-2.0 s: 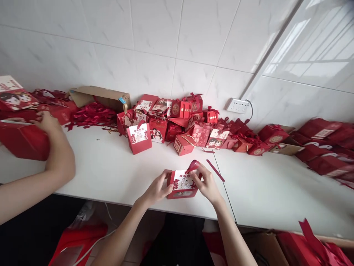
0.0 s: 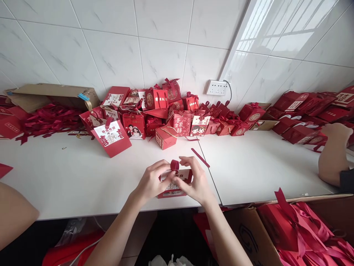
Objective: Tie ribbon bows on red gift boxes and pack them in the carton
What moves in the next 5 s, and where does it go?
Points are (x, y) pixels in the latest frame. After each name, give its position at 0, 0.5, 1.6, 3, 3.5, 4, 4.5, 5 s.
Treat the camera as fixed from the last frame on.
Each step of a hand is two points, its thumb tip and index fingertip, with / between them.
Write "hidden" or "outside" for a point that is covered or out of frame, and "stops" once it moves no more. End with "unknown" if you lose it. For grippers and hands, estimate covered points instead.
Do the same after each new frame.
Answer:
red gift box with white flap and window: (174, 184) (173, 183) (184, 175) outside hidden hidden hidden hidden
red gift box with bow, gold emblem and cord handles: (157, 98) (157, 98) (157, 98) (157, 98) (157, 98) (157, 98) (157, 98) (151, 101)
left hand: (172, 171)/(176, 173) (173, 172)/(174, 174) (176, 195)/(168, 166) outside unknown
right hand: (174, 173)/(176, 165) (179, 164)/(178, 166) (203, 179)/(199, 173) outside unknown

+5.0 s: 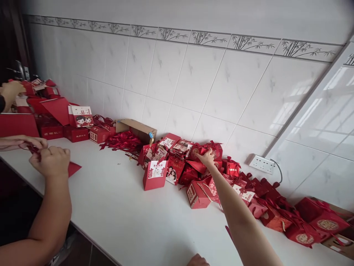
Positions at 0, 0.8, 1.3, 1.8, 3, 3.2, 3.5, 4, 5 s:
red gift box with bow, gold emblem and cord handles: (198, 153) (200, 253) (205, 256) (204, 261) outside hidden hidden hidden hidden
red gift box with window and ribbon loop: hidden hidden hidden (186, 224) (186, 224) (186, 224) (186, 224) (186, 224) (165, 230)
left hand: (37, 151)/(45, 157) (173, 223)/(171, 220) (196, 251)/(191, 265) (197, 227)/(186, 235) (219, 261)/outside outside unknown
right hand: (196, 153)/(211, 148) outside/(220, 240) (221, 241)/(220, 253) (218, 238)/(218, 251) outside unknown

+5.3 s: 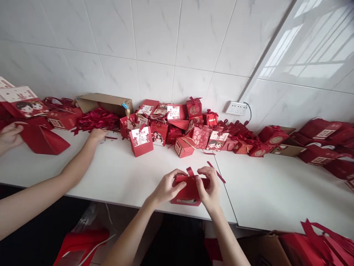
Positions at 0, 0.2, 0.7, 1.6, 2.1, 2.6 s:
red gift box with window and ribbon loop: (187, 190) (193, 189) (198, 189) (193, 186) (196, 189) (196, 189)
left hand: (187, 181)/(186, 176) (191, 170)/(190, 169) (190, 172)/(195, 167) (189, 174)/(191, 171) (190, 175)/(186, 169) (186, 186)/(183, 167)
right hand: (199, 174)/(198, 172) (198, 178)/(195, 176) (196, 178)/(196, 173) (196, 178)/(192, 179) (196, 177)/(196, 178) (196, 187)/(201, 168)

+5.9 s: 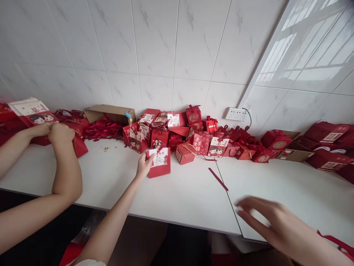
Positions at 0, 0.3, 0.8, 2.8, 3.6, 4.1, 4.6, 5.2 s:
red gift box with white illustrated flap: (159, 162) (197, 199) (197, 203) hidden outside stops
red gift box with cartoon couple: (137, 140) (137, 140) (137, 140) (137, 140) (137, 140) (141, 136) (152, 172) (201, 211)
left hand: (155, 155)/(153, 155) (192, 188)/(188, 190) (203, 182)/(205, 181) (256, 234)/(265, 230) (256, 245)/(272, 249) (145, 139)/(144, 130) (156, 160)/(160, 166) (190, 181)/(190, 173)
right hand: (232, 203)/(232, 202) (201, 182)/(202, 184) (203, 186)/(206, 181) unknown

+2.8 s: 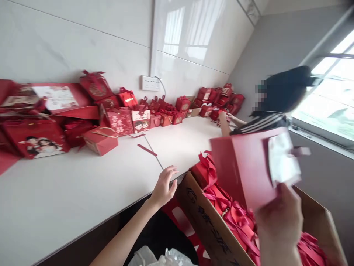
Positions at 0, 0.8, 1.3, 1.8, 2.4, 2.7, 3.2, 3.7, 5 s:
red gift box with white illustrated flap: (257, 166) (246, 167) stops
red gift box with cartoon couple: outside outside outside (57, 196) (127, 187) (124, 184) (132, 183) (129, 189) (154, 184)
left hand: (175, 180)/(179, 173) (177, 186)/(185, 181) outside (22, 181)/(40, 184) (102, 177)/(102, 167) (108, 172)/(109, 178) (117, 176)/(110, 168) (120, 174)/(127, 167) (153, 261)/(124, 208)

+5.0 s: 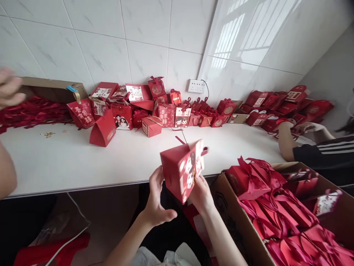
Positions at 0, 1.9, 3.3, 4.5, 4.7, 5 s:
plain red gift box with ribbon loop: (103, 129) (129, 138) (162, 163) (165, 161) stops
left hand: (175, 212)/(161, 166) (136, 149)/(136, 148) (162, 143)/(162, 138) (164, 147)/(171, 139) stops
right hand: (196, 173)/(188, 168) (241, 143)/(241, 144) (148, 168)/(166, 146) (170, 148)/(168, 144) (171, 147)/(168, 144) (172, 146)/(169, 146)

